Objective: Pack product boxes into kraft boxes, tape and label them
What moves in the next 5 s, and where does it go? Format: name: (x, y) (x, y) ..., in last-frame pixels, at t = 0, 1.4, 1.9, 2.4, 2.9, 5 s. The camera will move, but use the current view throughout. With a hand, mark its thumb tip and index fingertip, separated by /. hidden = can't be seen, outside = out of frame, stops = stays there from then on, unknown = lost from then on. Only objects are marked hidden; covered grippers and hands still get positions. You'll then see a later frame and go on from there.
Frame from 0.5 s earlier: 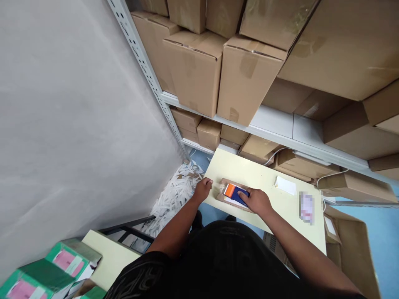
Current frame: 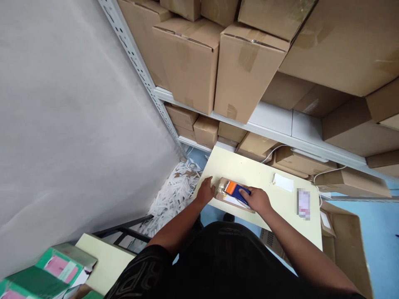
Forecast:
orange and blue tape dispenser: (237, 192) (276, 208) (273, 199) (274, 201) (274, 201) (246, 236)
small kraft box: (233, 196) (241, 194) (240, 194) (238, 191) (236, 193) (237, 189)
left hand: (213, 186)/(214, 178) (229, 197)/(229, 180) (228, 197)/(226, 178) (225, 196)/(222, 182) (225, 180)/(219, 186) (251, 198)/(252, 197)
right hand: (240, 189)/(243, 192) (275, 205)/(285, 210) (278, 201)/(276, 208) (250, 209)/(254, 198) (260, 194)/(260, 194) (252, 228)/(243, 233)

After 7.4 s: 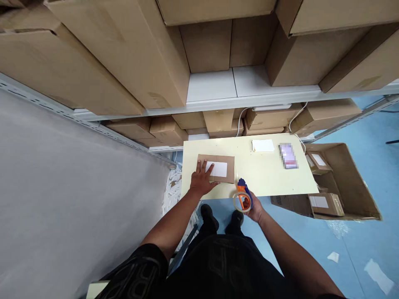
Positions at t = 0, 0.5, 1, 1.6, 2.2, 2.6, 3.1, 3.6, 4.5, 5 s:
orange and blue tape dispenser: hidden (237, 187) (241, 171) (231, 204) (235, 206) (238, 208) (225, 212) (254, 186) (246, 159) (224, 84)
small kraft box: (216, 169) (219, 170) (217, 168) (217, 169) (208, 175) (209, 175) (211, 174) (210, 174) (210, 175) (207, 178)
left hand: (219, 183)/(212, 164) (222, 190)/(213, 170) (221, 190)/(216, 171) (227, 190)/(217, 173) (221, 190)/(218, 168) unknown

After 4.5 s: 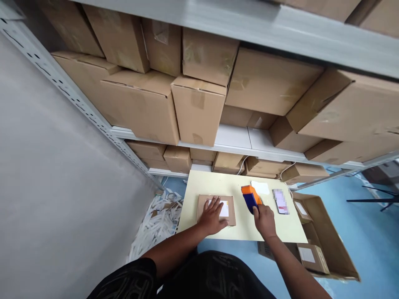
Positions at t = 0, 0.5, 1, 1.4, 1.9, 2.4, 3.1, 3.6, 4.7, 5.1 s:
orange and blue tape dispenser: (251, 199) (244, 137) (247, 135) stops
small kraft box: (216, 210) (215, 212) (216, 211) (221, 207) (223, 203) stops
white adhesive label: (261, 188) (261, 188) (261, 188) (261, 188) (261, 188) (261, 188) (265, 185) (266, 185) (251, 181) (244, 175)
left hand: (228, 224)/(225, 205) (195, 219)/(194, 207) (202, 228)/(200, 219) (203, 215)/(204, 204) (205, 206)/(207, 201) (259, 198)/(258, 198) (263, 191)/(263, 188) (264, 185)/(262, 186) (249, 179)/(246, 181) (241, 172)/(239, 176)
right hand: (254, 207)/(256, 209) (249, 138)/(251, 140) unknown

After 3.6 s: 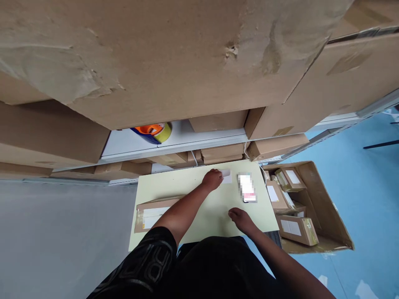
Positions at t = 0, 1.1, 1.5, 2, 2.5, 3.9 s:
white adhesive label: (225, 176) (204, 177) (188, 175) (169, 192) (69, 267) (66, 281)
left hand: (222, 178)/(221, 179) (200, 176)/(198, 179) (182, 174)/(181, 179) (134, 221)/(151, 215) outside outside
right hand: (230, 212)/(228, 216) (213, 182)/(212, 172) (213, 182)/(212, 171) (168, 204)/(170, 205) (46, 298)/(76, 280) outside/(68, 298)

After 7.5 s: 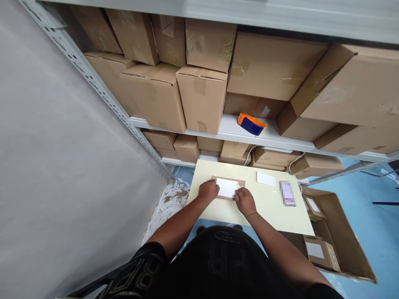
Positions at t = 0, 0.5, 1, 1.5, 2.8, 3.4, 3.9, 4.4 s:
small kraft box: (228, 189) (227, 188) (237, 187) (293, 199) (370, 242) (366, 264) hidden hidden
white adhesive label: (227, 188) (227, 187) (235, 186) (287, 196) (380, 242) hidden hidden hidden
left hand: (217, 185)/(215, 187) (214, 187)/(210, 182) (222, 184)/(221, 179) (275, 193)/(268, 184) (377, 219)/(366, 215) (353, 227)/(343, 225) (274, 274)/(269, 266) outside
right hand: (237, 194)/(234, 193) (242, 193)/(243, 189) (253, 194)/(252, 192) (311, 210)/(303, 207) outside/(392, 271) (383, 247)/(370, 242) (317, 235)/(307, 230) (247, 250)/(243, 242)

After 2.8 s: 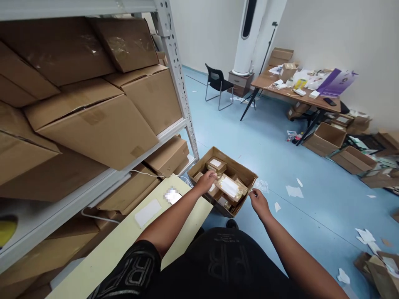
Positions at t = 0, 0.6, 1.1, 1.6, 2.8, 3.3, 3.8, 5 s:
small kraft box: (230, 188) (239, 206) hidden hidden hidden hidden hidden hidden
left hand: (217, 175)/(216, 173) (198, 220)/(199, 218) outside outside unknown
right hand: (249, 191)/(249, 189) (234, 185)/(232, 185) (187, 263)/(187, 255) outside unknown

